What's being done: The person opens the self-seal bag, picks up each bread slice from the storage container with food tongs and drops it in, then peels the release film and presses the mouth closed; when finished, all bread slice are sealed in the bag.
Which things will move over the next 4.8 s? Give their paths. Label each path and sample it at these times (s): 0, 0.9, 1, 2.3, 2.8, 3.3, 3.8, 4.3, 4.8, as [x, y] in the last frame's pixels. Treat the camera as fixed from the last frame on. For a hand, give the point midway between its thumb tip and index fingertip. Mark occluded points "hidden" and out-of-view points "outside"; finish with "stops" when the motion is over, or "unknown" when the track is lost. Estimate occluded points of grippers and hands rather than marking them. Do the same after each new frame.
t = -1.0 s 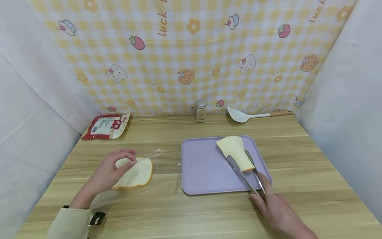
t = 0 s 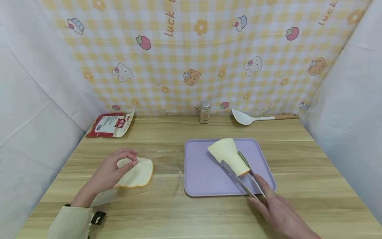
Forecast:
metal food tongs: [248, 182] [227, 181] [225, 183] [212, 187] [203, 185] [195, 184] [186, 179] [179, 180] [173, 177]
white bread slice: [229, 156] [200, 161] [197, 163] [180, 179] [172, 179] [164, 179] [155, 175] [147, 176] [141, 175]
right hand: [251, 188] [232, 189] [230, 190] [217, 193] [208, 189] [200, 187] [190, 183] [181, 182] [175, 179]

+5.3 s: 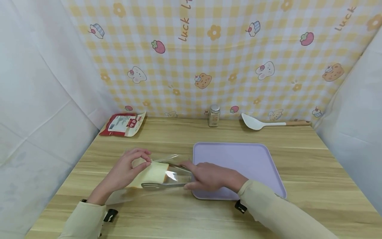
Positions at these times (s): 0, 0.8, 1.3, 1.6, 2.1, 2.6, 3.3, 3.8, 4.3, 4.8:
metal food tongs: [176, 176] [171, 174] [167, 173] [166, 173] [166, 173] [167, 174] [179, 173] [186, 173] [199, 172] [211, 170]
right hand: [179, 178] [173, 175] [169, 175] [167, 174] [168, 176] [170, 175] [179, 174] [187, 172] [200, 173] [212, 171]

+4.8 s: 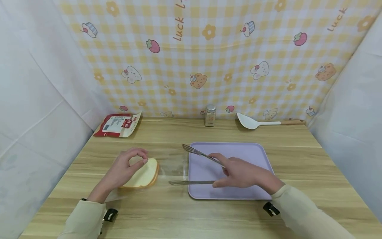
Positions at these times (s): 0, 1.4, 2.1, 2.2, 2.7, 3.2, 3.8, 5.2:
metal food tongs: [207, 170] [286, 155] [303, 172] [304, 173] [304, 177] [304, 179] [299, 182] [299, 182]
left hand: [143, 162] [147, 162] [147, 165] [147, 166] [147, 163] [150, 149] [161, 150] [160, 153]
right hand: [208, 171] [289, 157] [310, 171] [310, 172] [308, 177] [307, 182] [278, 176] [156, 194]

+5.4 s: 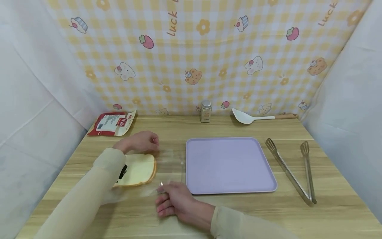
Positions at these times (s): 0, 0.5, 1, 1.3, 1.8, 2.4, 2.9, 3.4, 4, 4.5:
white bread slice: [135, 169] [132, 172] [152, 158] [154, 155] [152, 159] [152, 156] [152, 155] [152, 155] [146, 158] [146, 158]
white bread slice: [138, 174] [138, 173] [153, 148] [153, 147] [151, 149] [151, 146] [151, 146] [150, 145] hidden hidden
clear self-seal plastic bag: [145, 172] [142, 165] [155, 145] [155, 142] [154, 144] [155, 141] [155, 139] [155, 139] [152, 141] [153, 142]
left hand: [154, 150] [139, 137] [124, 132] [120, 137] [118, 139] [124, 126] [119, 117] [121, 117] [119, 119] [121, 123]
right hand: [155, 189] [164, 171] [178, 135] [177, 130] [176, 130] [175, 124] [175, 122] [173, 104] [111, 119] [114, 123]

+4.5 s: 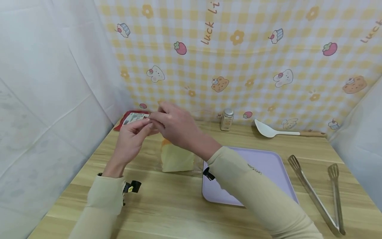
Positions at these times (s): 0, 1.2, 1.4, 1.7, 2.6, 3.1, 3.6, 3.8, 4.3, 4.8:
thin clear release film strip: hidden hidden hidden [160, 115] [182, 105] [192, 102] [205, 99] [213, 98] [237, 97] [245, 96]
right hand: [147, 121] [152, 119] [153, 117] [158, 109] [184, 95] [198, 92] [218, 85] [230, 83] [259, 82] [271, 80]

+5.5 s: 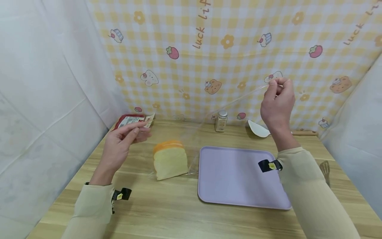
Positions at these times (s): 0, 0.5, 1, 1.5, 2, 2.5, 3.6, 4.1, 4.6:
thin clear release film strip: [242, 97] [290, 100] [303, 122] [300, 173] [312, 192] [329, 211] hidden hidden hidden
right hand: [273, 80] [294, 80] [309, 109] [301, 161] [316, 183] [330, 198] [284, 170] [211, 134] [184, 119]

